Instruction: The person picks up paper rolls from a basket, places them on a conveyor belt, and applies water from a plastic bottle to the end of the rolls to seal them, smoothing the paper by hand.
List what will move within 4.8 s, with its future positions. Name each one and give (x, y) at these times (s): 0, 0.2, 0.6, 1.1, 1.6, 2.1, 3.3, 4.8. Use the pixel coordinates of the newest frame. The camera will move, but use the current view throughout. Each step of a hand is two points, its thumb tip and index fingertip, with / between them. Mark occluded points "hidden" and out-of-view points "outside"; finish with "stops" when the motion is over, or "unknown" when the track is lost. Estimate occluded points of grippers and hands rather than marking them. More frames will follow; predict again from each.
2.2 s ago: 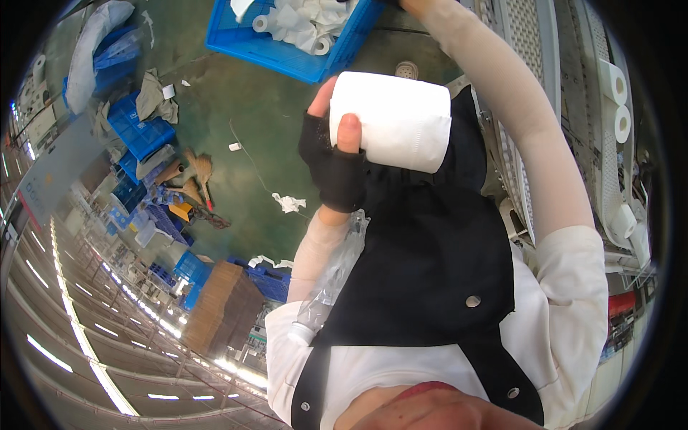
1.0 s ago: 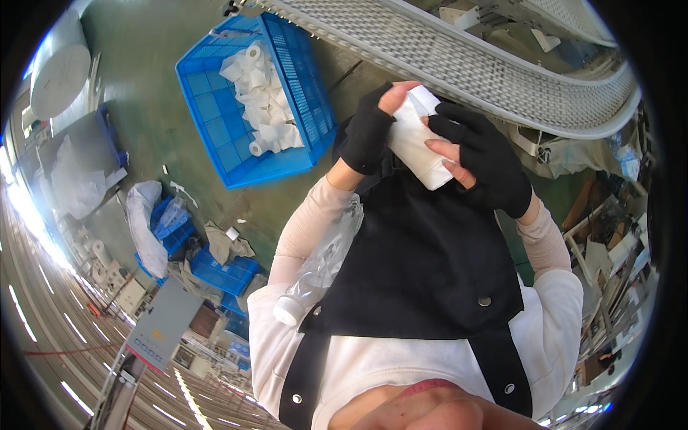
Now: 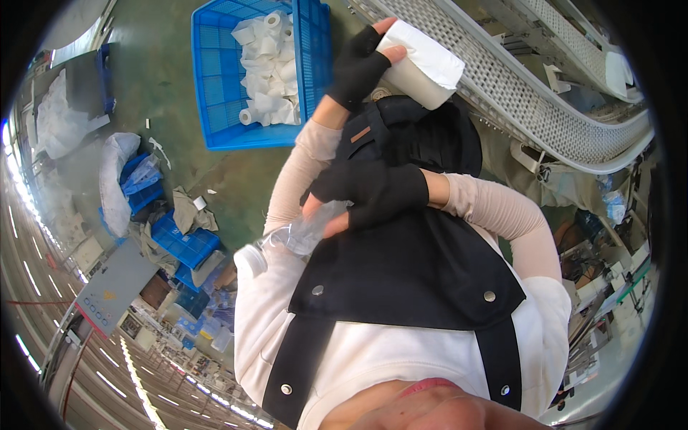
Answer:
white paper roll: (421, 64) (425, 36) (369, 58) (397, 100) (386, 99) (383, 114) (420, 61) (551, 89)
clear plastic bottle with white cap: (295, 234) (311, 248) (483, 111) (501, 146) (490, 128) (481, 64) (530, 113) (428, 205)
left hand: (405, 52)/(398, 23) (401, 26)/outside (349, 48)/(347, 5) (390, 75)/(413, 44) (378, 68)/(401, 44) (369, 73)/(400, 52) (373, 12)/outside (537, 67)/(528, 41)
right hand: (337, 236)/(311, 214) (345, 235)/(311, 217) (473, 149)/(460, 102) (525, 166)/(508, 127) (534, 136)/(492, 107) (518, 87)/(480, 45) (511, 148)/(505, 94) (569, 90)/(575, 96)

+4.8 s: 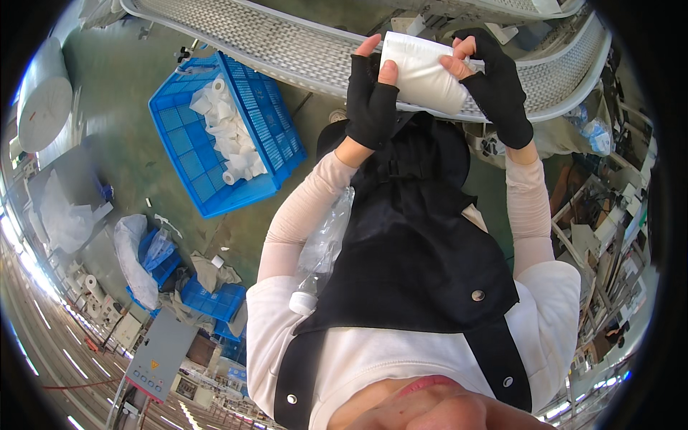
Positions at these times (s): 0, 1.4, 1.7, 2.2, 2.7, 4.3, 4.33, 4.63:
white paper roll: (424, 73) (441, 117) (442, 115) (432, 79) (438, 72) (468, 91) stops
left hand: (391, 64)/(381, 38) (439, 92)/(432, 72) (446, 103)/(433, 69) (417, 71)/(399, 42) (413, 61)/(404, 42) (381, 67)/(389, 64) (379, 67)/(387, 65) (362, 69)/(370, 70)
right hand: (446, 61)/(460, 61) (458, 92)/(464, 94) (457, 92)/(466, 93) (461, 72)/(476, 57) (474, 67)/(486, 53) (500, 92)/(507, 86) (508, 93)/(517, 88) (435, 4)/outside

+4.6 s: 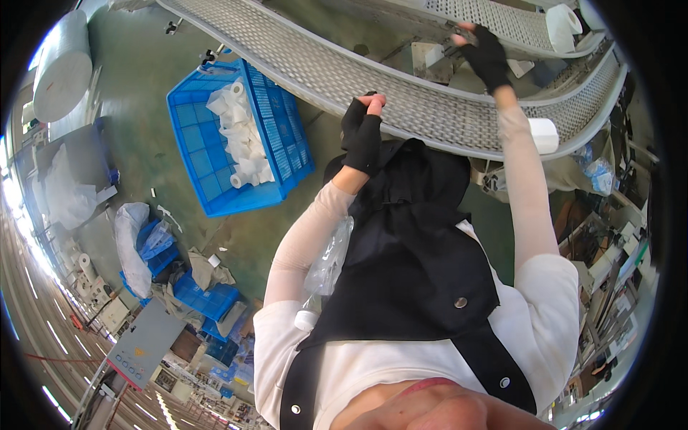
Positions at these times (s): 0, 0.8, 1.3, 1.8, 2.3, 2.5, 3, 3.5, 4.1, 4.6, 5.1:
clear plastic bottle with white cap: (327, 267) (312, 252) (326, 256) (339, 271) (340, 259) (342, 260) (343, 254) (356, 249) (336, 247) (313, 259) (296, 263)
white paper roll: hidden (455, 22) (500, 95) (457, 106) (458, 139) (456, 140) (448, 130) (456, 114) (453, 124) (537, 123) (537, 123)
left hand: (378, 102)/(384, 103) (394, 92)/(396, 94) (414, 92)/(425, 90) (377, 94)/(403, 78) (395, 84)/(435, 84) (397, 90)/(433, 98) (390, 85)/(428, 91) (389, 88)/(405, 74) (389, 88)/(374, 67) (333, 102)/(322, 87) (326, 112)/(310, 95)
right hand: (454, 39)/(462, 27) (498, 40)/(477, 34) (520, 131)/(481, 100) (501, 133)/(485, 108) (479, 178)/(486, 153) (566, 168)/(589, 128) (581, 124)/(607, 110) (555, 109)/(550, 97) (472, 132)/(480, 107) (442, 26)/(446, 9) outside

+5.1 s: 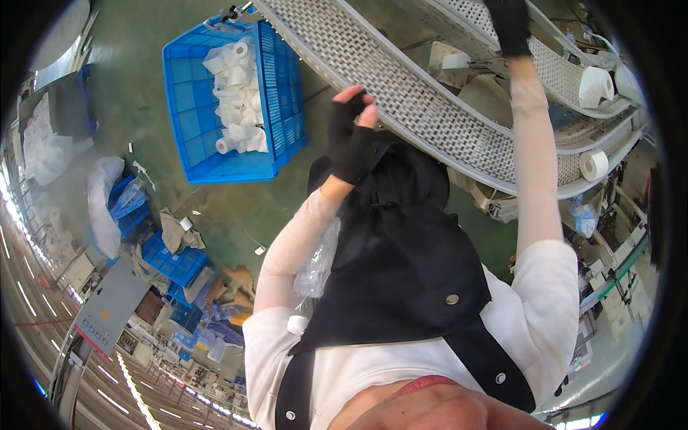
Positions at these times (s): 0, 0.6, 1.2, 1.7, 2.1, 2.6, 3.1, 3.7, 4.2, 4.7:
clear plastic bottle with white cap: (315, 269) (356, 264) (355, 276) (354, 274) (360, 277) (359, 276) (357, 274) (357, 269) (359, 282) (351, 266)
white paper roll: hidden (505, 154) (493, 177) (487, 212) (485, 215) (495, 197) (479, 198) (476, 196) (466, 147) (420, 116)
left hand: (374, 113)/(360, 88) (496, 178)/(495, 117) (490, 199)/(485, 131) (494, 200)/(492, 164) (495, 213)/(500, 167) (490, 188)/(490, 142) (477, 165)/(479, 140) (483, 171)/(480, 159) (459, 121)/(457, 116) (392, 95)/(401, 87)
right hand: outside (514, 170)/(530, 145) (517, 181)/(519, 164) (513, 196)/(514, 200) (512, 192)/(503, 198) (505, 209)/(515, 193) (499, 217)/(502, 203) (496, 222)/(495, 203) (381, 278)/(361, 264) (368, 252)/(348, 248)

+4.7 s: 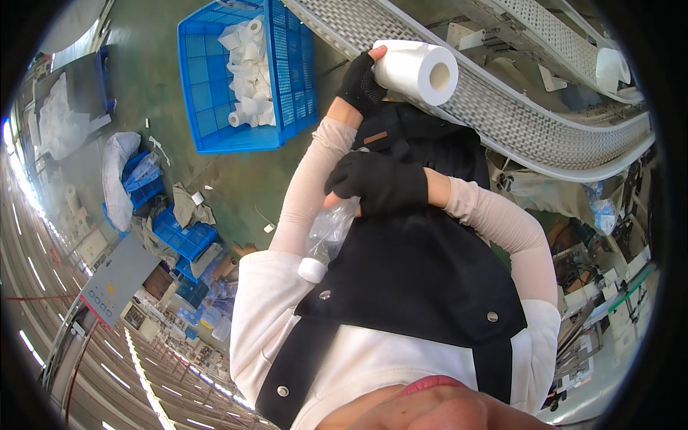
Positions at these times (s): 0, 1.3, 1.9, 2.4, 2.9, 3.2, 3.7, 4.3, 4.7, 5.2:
clear plastic bottle with white cap: (332, 224) (482, 191) (482, 191) (487, 188) (488, 180) (503, 147) (387, 181) (351, 231) (350, 225) (353, 220)
white paper roll: (415, 72) (376, 123) (385, 138) (387, 151) (388, 153) (373, 117) (436, 18) (555, 131) (539, 118) (539, 121)
left hand: (382, 48)/(394, 45) (417, 99)/(436, 83) (426, 107)/(445, 100) (429, 114)/(445, 106) (430, 118)/(445, 110) (388, 42)/(430, 36) outside (467, 87)/(469, 48) (472, 84)/(477, 51) (480, 96)/(478, 54)
right hand: (353, 211)/(329, 201) (501, 215)/(489, 161) (501, 212)/(494, 161) (506, 213)/(499, 164) (506, 208)/(497, 162) (506, 178)/(513, 140) (426, 195)/(417, 187) (450, 188)/(462, 173) (528, 124)/(545, 118) (543, 113)/(540, 109)

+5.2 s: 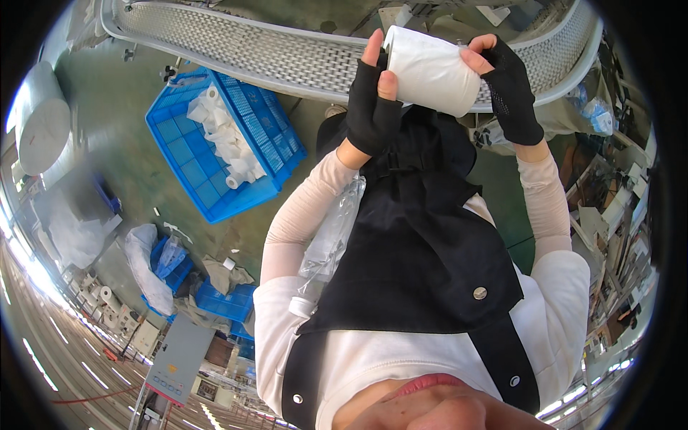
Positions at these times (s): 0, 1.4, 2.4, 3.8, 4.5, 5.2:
clear plastic bottle with white cap: (330, 241) (358, 225) hidden (303, 295) (303, 290) (296, 289)
white paper roll: (432, 71) (504, 73) hidden hidden hidden hidden
white paper roll: hidden hidden outside (406, 208) (419, 205) (400, 215)
left hand: (391, 77)/(376, 37) (435, 91)/(428, 58) (410, 108)/(397, 83) (388, 217)/(393, 163) (391, 216)/(411, 176) (381, 212)/(388, 164)
right hand: (469, 53)/(467, 51) (508, 67)/(505, 65) outside (437, 157)/(404, 152) (518, 148)/(513, 130) (442, 181)/(442, 147)

